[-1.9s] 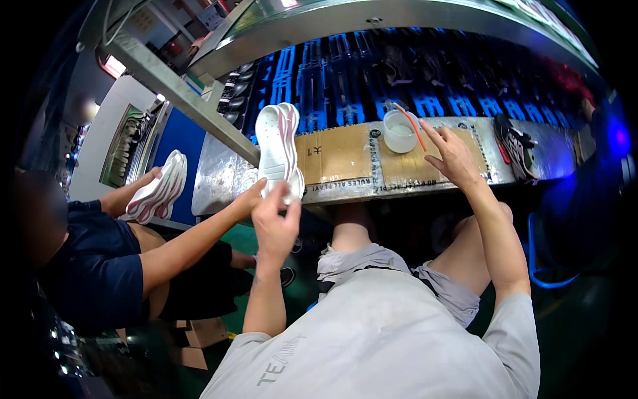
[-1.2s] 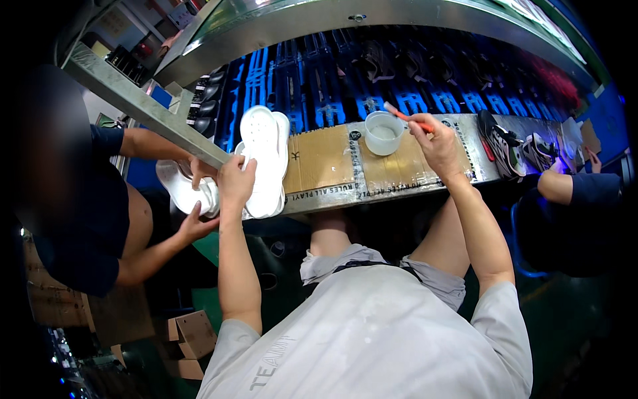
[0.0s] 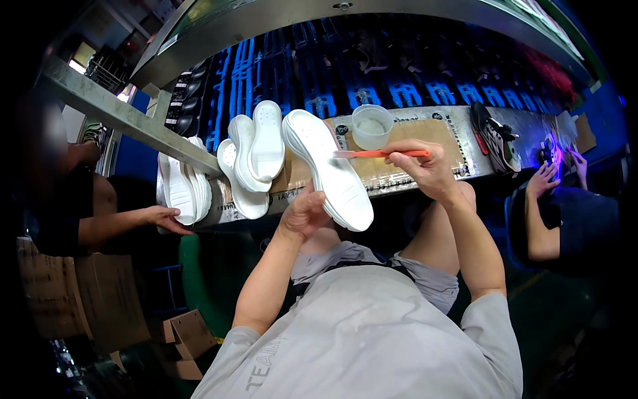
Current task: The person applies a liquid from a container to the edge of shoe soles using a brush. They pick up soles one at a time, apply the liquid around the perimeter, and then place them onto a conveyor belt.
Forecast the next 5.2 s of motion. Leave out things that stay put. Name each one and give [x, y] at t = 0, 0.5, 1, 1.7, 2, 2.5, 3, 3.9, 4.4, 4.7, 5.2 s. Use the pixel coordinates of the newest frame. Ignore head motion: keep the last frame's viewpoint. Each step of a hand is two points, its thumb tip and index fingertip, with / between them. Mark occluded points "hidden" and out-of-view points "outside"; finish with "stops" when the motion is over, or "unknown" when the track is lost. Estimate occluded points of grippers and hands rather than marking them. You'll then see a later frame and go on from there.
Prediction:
orange-handled brush: [379, 154] [393, 166] [389, 191] [400, 160] [418, 148] [429, 160] [422, 162] [399, 123] [409, 142] [370, 163] [370, 173]
white and pink shoe sole: [327, 170] [294, 136] [321, 183] [337, 177] [315, 174] outside outside stops
white and pink shoe sole: [266, 141] [266, 141] [266, 141] [266, 141] [266, 141] [266, 141] [268, 139] [285, 136] [299, 171] [312, 172] [285, 144]
left hand: [323, 197]/[341, 168] [323, 176]/[319, 136] [351, 175]/[338, 139] [355, 176]/[348, 147] [310, 194]/[321, 169] outside [267, 157]/[252, 153] [301, 153]/[269, 143] [273, 184]/[304, 169] [292, 182]/[326, 170] [303, 186]/[313, 145]
right hand: [394, 155]/[388, 149] [405, 170]/[403, 167] [406, 186]/[396, 188] [425, 148]/[401, 158] [442, 147]/[426, 146] [455, 165]/[442, 162] [437, 161]/[424, 159] [403, 123]/[401, 120] [418, 147]/[415, 141] [378, 166]/[373, 161] [382, 177]/[376, 172]

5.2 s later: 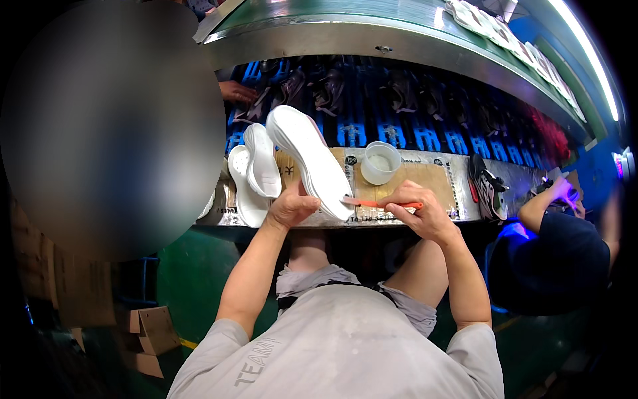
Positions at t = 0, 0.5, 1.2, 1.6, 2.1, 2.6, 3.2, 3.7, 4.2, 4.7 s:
orange-handled brush: [380, 203] [379, 202] [384, 205] [387, 218] [400, 210] [438, 187] [426, 197] [410, 163] [404, 162] [410, 184]
white and pink shoe sole: [309, 163] [306, 176] [300, 168] [317, 205] [326, 200] [352, 174] outside stops
white and pink shoe sole: [262, 160] [262, 160] [262, 160] [262, 160] [262, 160] [262, 160] [262, 162] [282, 172] [312, 194] [319, 167]
left hand: [318, 204]/[330, 169] [343, 217]/[340, 185] [344, 210]/[340, 179] [339, 180]/[334, 161] [333, 169]/[345, 178] [326, 205]/[349, 179] [270, 140]/[252, 136] [268, 176]/[284, 171] [288, 198]/[321, 189] [324, 200]/[323, 164]
right hand: [390, 209]/[385, 203] [381, 209]/[380, 204] [387, 214]/[383, 205] [398, 219]/[387, 220] [416, 200]/[391, 206] [455, 197]/[443, 188] [439, 200]/[427, 196] [419, 163]/[415, 162] [406, 164]/[405, 161] [414, 195]/[413, 184]

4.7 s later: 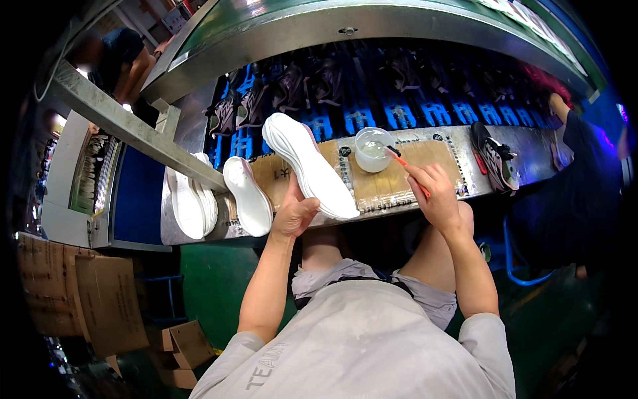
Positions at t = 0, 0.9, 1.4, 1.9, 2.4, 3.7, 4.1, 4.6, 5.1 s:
orange-handled brush: [407, 169] [393, 184] [394, 203] [402, 180] [423, 146] [401, 155] [380, 175] [358, 192] [368, 193]
white and pink shoe sole: [309, 167] [294, 143] [327, 182] [330, 179] [328, 166] outside hidden hidden hidden
white and pink shoe sole: [247, 197] [247, 197] [247, 197] [247, 197] [247, 197] [260, 194] [273, 194] [283, 171] [294, 190]
left hand: [316, 201]/[313, 162] [342, 187]/[325, 147] [358, 202]/[341, 158] [358, 205]/[350, 178] [311, 188]/[335, 163] [253, 207]/[258, 199] [254, 207]/[281, 187] [291, 209]/[304, 170] [334, 207]/[306, 157]
right hand: [413, 180]/[409, 168] [403, 190]/[395, 184] [406, 200]/[390, 202] [417, 169]/[392, 178] [445, 151]/[428, 145] [401, 158]/[400, 155] [386, 179]/[381, 173] [370, 197]/[364, 189] [373, 196]/[370, 194]

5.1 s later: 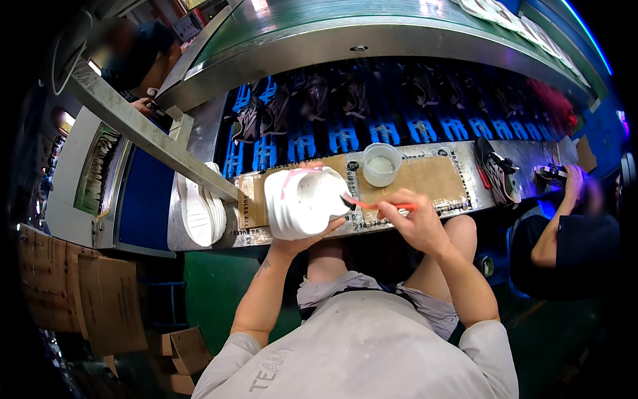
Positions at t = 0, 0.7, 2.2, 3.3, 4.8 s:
orange-handled brush: [377, 206] [376, 210] [438, 182] [402, 162] [378, 220]
white and pink shoe sole: [305, 201] [308, 212] [337, 155] hidden hidden
white and pink shoe sole: [195, 211] [195, 211] [195, 211] [195, 210] [312, 188]
left hand: [343, 219]/[318, 170] [353, 218]/[330, 167] [288, 153]/[356, 153] [183, 200]/[183, 204] [282, 181]/[314, 171]
right hand: [381, 209]/[379, 207] [378, 218]/[377, 210] [460, 187]/[446, 182] [406, 161]/[405, 163] [389, 222]/[380, 219]

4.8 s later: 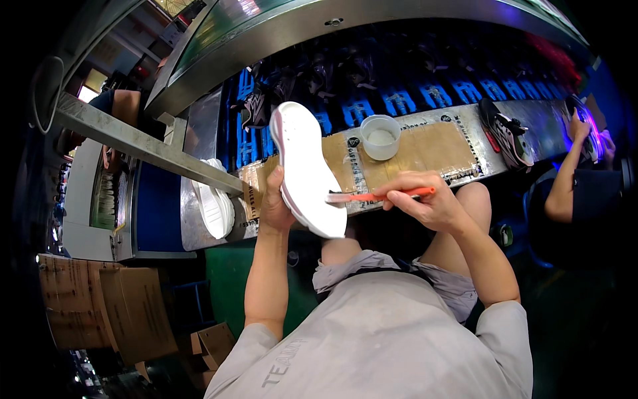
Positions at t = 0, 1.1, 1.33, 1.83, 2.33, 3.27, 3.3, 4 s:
orange-handled brush: [379, 196] [418, 142] [448, 144] [454, 145] [430, 141] [416, 128] [414, 129] [395, 150]
white and pink shoe sole: [307, 170] [297, 182] [302, 192] hidden hidden hidden hidden hidden
white and pink shoe sole: [211, 207] [211, 207] [211, 207] [211, 207] [209, 212] [296, 217] [300, 217] [334, 204]
left hand: [276, 167]/[309, 153] [282, 189]/[293, 177] [287, 204]/[292, 180] [193, 24]/[199, 17] [215, 191]/[199, 200] [265, 223]/[294, 198] [271, 220]/[302, 197] [299, 180]/[348, 178]
right hand: [390, 196]/[380, 194] [428, 143]/[413, 140] [454, 151]/[448, 142] [457, 150]/[450, 142] [446, 149]/[439, 142] [421, 128]/[413, 124] [422, 128]/[414, 123] [405, 148]/[397, 150]

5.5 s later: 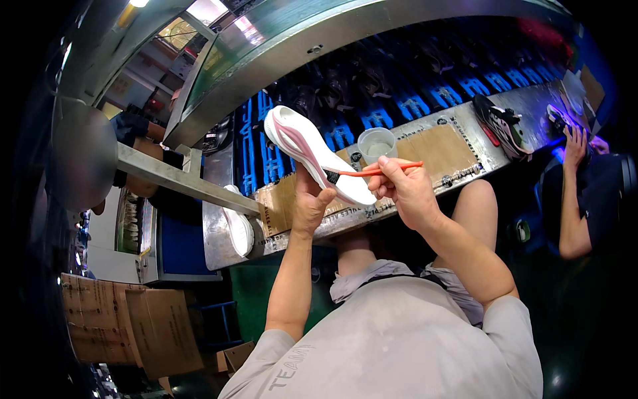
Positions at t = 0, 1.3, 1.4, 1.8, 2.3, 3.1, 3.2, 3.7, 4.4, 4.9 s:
orange-handled brush: [372, 172] [434, 167] [435, 165] [404, 137] [397, 132] [379, 184] [370, 191] [369, 175] [368, 219] [362, 178]
white and pink shoe sole: [238, 228] [238, 228] [238, 228] [236, 223] [201, 229] [327, 244] [328, 247] [313, 231] [287, 179] [312, 174]
left hand: [337, 193]/[308, 146] [217, 159]/[224, 152] [233, 208]/[227, 217] [241, 214]/[233, 221] [197, 232]/[200, 230] [298, 254]/[332, 233] [297, 253]/[337, 233] [280, 240]/[328, 222] [295, 214]/[288, 169] [345, 217]/[302, 166]
right hand: [383, 159]/[367, 173] [449, 164]/[437, 166] [450, 163]/[438, 164] [409, 132]/[401, 138] [394, 133]/[394, 133] [387, 180]/[380, 184] [375, 189]/[368, 191] [372, 171]/[370, 174] [370, 213]/[366, 221] [372, 162]/[358, 178]

